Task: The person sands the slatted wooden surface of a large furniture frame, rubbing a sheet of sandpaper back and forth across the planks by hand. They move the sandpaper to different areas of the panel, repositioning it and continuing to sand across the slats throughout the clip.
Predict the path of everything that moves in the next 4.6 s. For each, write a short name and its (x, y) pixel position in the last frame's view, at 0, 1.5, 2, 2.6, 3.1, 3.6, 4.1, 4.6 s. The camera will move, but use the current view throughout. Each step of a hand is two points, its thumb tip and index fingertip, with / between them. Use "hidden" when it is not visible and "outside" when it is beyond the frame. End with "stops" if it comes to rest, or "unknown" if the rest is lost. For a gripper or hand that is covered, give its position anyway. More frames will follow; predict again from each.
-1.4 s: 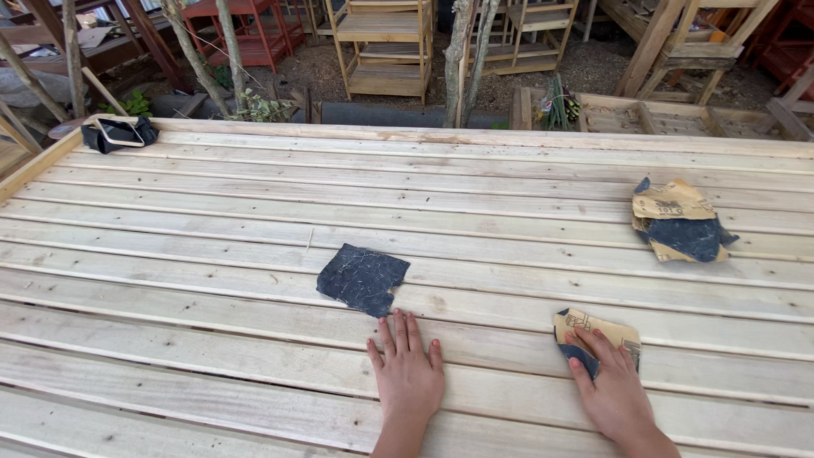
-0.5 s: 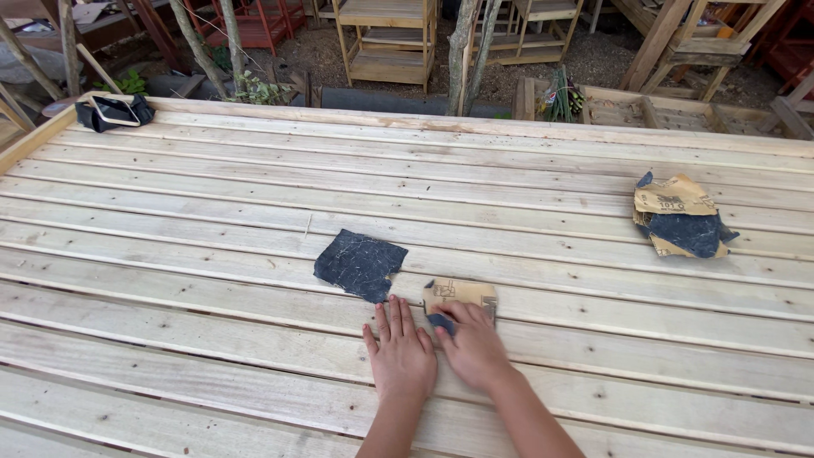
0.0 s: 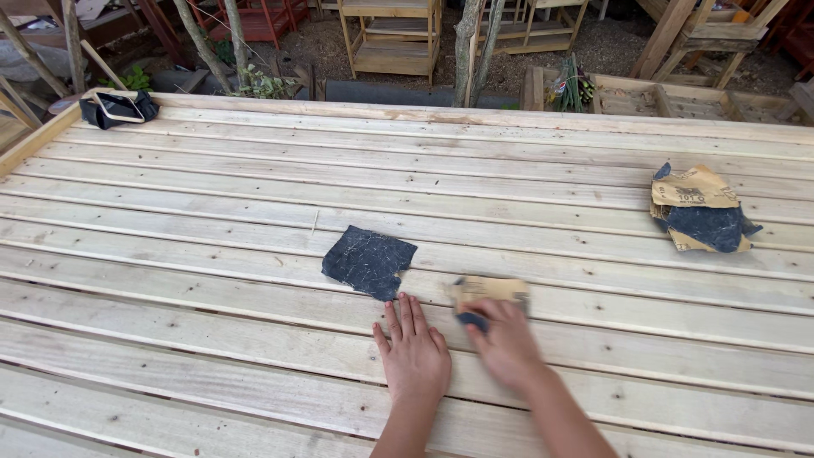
folded tan-backed sandpaper sheet: (491, 300) (446, 327) (483, 331) (555, 342) (569, 344) (406, 315) (413, 314) (561, 343)
left hand: (430, 328)/(408, 296) (402, 346)/(380, 313) (384, 351)/(368, 319) (384, 347)/(371, 316) (384, 347)/(367, 312) stops
right hand: (472, 329)/(471, 314) (433, 364)/(432, 349) (471, 371)/(465, 349) (547, 375)/(549, 352) (556, 369)/(556, 349) (401, 357)/(399, 342) (406, 357)/(400, 338) (545, 373)/(537, 346)

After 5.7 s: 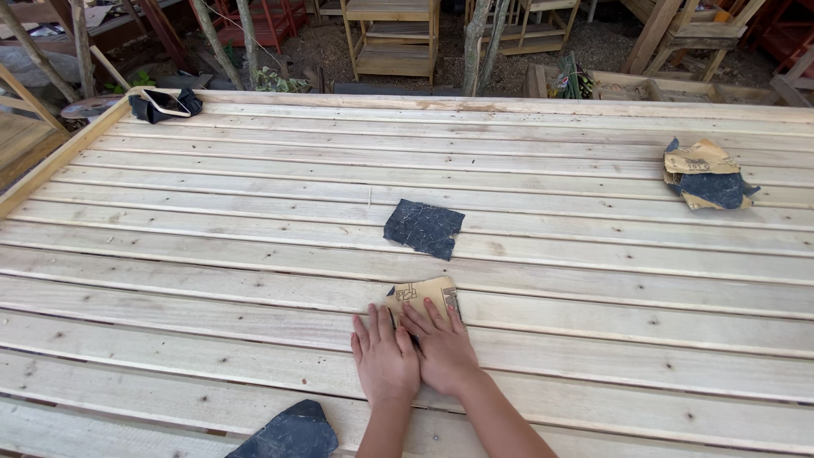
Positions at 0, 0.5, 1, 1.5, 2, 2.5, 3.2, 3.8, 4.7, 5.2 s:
folded tan-backed sandpaper sheet: (424, 307) (496, 336) (488, 365) (484, 255) (490, 329) (481, 340) (489, 284) (488, 336) (492, 366) (495, 347)
left hand: (403, 329)/(385, 305) (416, 334)/(394, 307) (413, 332)/(392, 304) (416, 314)/(399, 284) (421, 320)/(403, 289) (413, 315)/(394, 283) (417, 314)/(396, 287) (419, 313)/(398, 284) stops
right hand: (409, 346)/(404, 319) (463, 374)/(471, 336) (444, 403)/(452, 353) (443, 263)/(462, 238) (449, 358)/(457, 318) (440, 372)/(449, 329) (445, 300)/(462, 270) (448, 374)/(454, 328) (443, 386)/(457, 341) (448, 375)/(463, 336)

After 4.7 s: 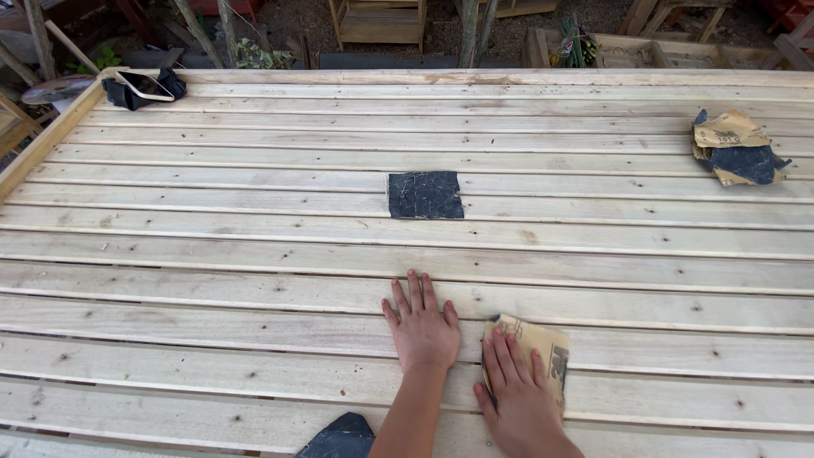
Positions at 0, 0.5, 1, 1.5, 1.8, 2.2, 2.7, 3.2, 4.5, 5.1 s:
folded tan-backed sandpaper sheet: (525, 356) (526, 336) (533, 356) (531, 358) (548, 365) (551, 362) (555, 354) (561, 331) (613, 337) (631, 340)
left hand: (447, 303)/(422, 273) (447, 301)/(422, 272) (447, 301)/(422, 271) (447, 300)/(422, 271) (448, 302)/(423, 272) (448, 300)/(423, 271) (488, 341)/(438, 305) (463, 323)/(433, 296) (533, 345)/(503, 301) (532, 307)/(497, 273)
right hand: (475, 379)/(487, 333) (480, 367)/(491, 325) (485, 382)/(490, 338) (488, 384)/(493, 342) (500, 393)/(505, 350) (503, 387)/(508, 345) (510, 377)/(516, 336) (514, 349)/(520, 313) (560, 351)/(572, 313) (580, 367)/(590, 327)

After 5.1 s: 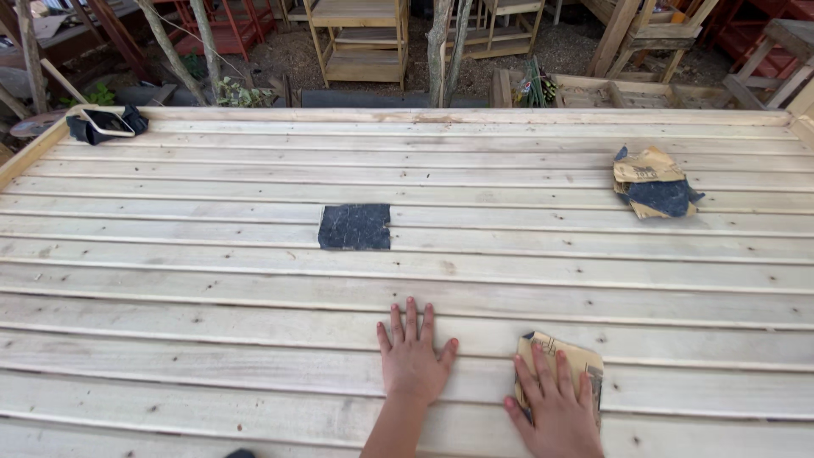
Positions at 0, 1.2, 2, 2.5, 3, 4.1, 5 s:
folded tan-backed sandpaper sheet: (560, 374) (572, 271) (526, 315) (513, 358) (495, 277) (443, 275) (435, 295)
left hand: (455, 340)/(427, 305) (453, 312)/(425, 283) (387, 330)/(360, 303) (389, 320)/(363, 294) (390, 327)/(364, 300) (387, 324)/(366, 298) (383, 308)/(366, 284)
right hand: (510, 402)/(523, 361) (528, 277)/(545, 253) (481, 331)/(496, 299) (468, 389)/(480, 343) (453, 293)/(465, 263) (404, 292)/(414, 262) (397, 317)/(408, 282)

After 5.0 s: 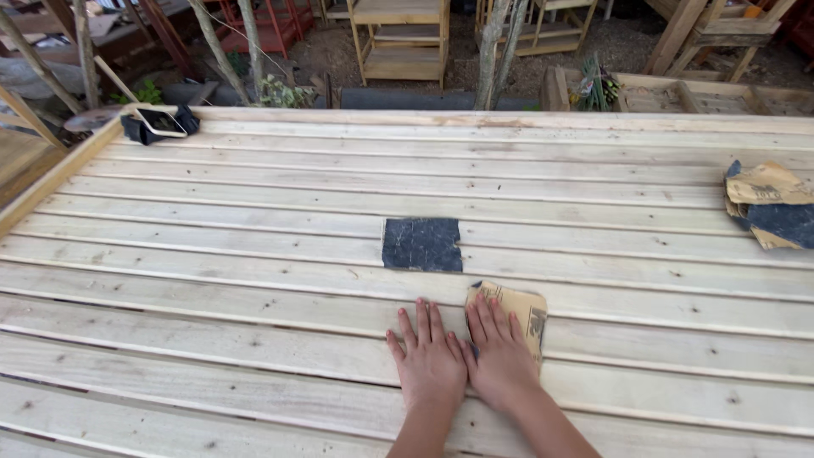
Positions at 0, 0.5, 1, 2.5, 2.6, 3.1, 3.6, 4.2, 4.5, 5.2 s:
folded tan-backed sandpaper sheet: (506, 319) (519, 320) (523, 390) (529, 415) (530, 411) (484, 298) (475, 339) (465, 331) (461, 306) (475, 302)
left hand: (451, 334)/(429, 304) (452, 334)/(431, 304) (449, 329)/(430, 301) outside/(537, 419) outside/(539, 439) (527, 306)/(504, 269) (527, 342)/(499, 304) (516, 321)/(488, 288) (510, 306)/(482, 277) (527, 308)/(500, 275)
right hand: (462, 342)/(473, 302) (476, 346)/(483, 308) (474, 431)/(483, 376) outside/(544, 454) (579, 444)/(575, 404) (565, 402)/(581, 362) (561, 406)/(579, 362) (564, 405)/(581, 362) stops

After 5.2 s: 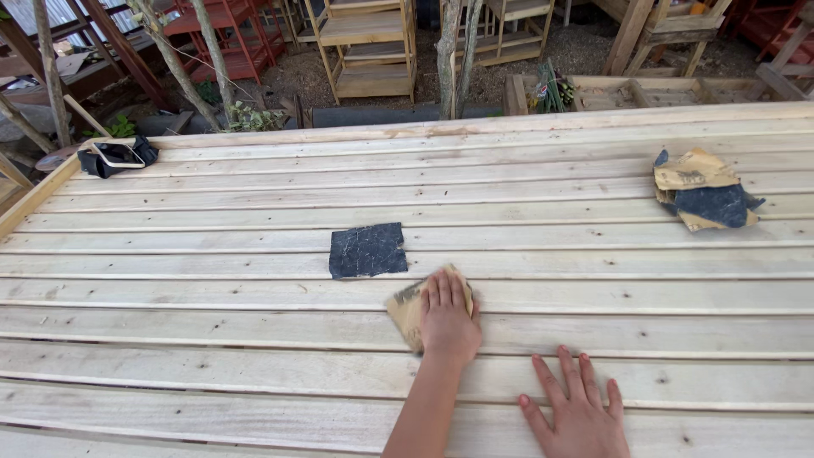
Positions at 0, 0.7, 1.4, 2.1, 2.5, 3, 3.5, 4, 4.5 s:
folded tan-backed sandpaper sheet: (430, 308) (446, 330) (442, 316) (431, 336) (427, 322) (430, 330) (433, 329) (446, 295) outside
left hand: (479, 309)/(454, 279) (486, 317)/(466, 290) (483, 321)/(463, 281) (477, 333)/(459, 295) (472, 317)/(454, 289) (473, 319)/(457, 292) (477, 316)/(460, 288) (489, 287)/(469, 260) outside/(477, 416)
right hand: (524, 398)/(541, 357) (507, 396)/(525, 352) (497, 397)/(514, 352) (496, 399)/(514, 355) (495, 399)/(514, 354) (496, 397)/(514, 353) (497, 402)/(514, 354) (525, 380)/(547, 341) (534, 377)/(551, 340)

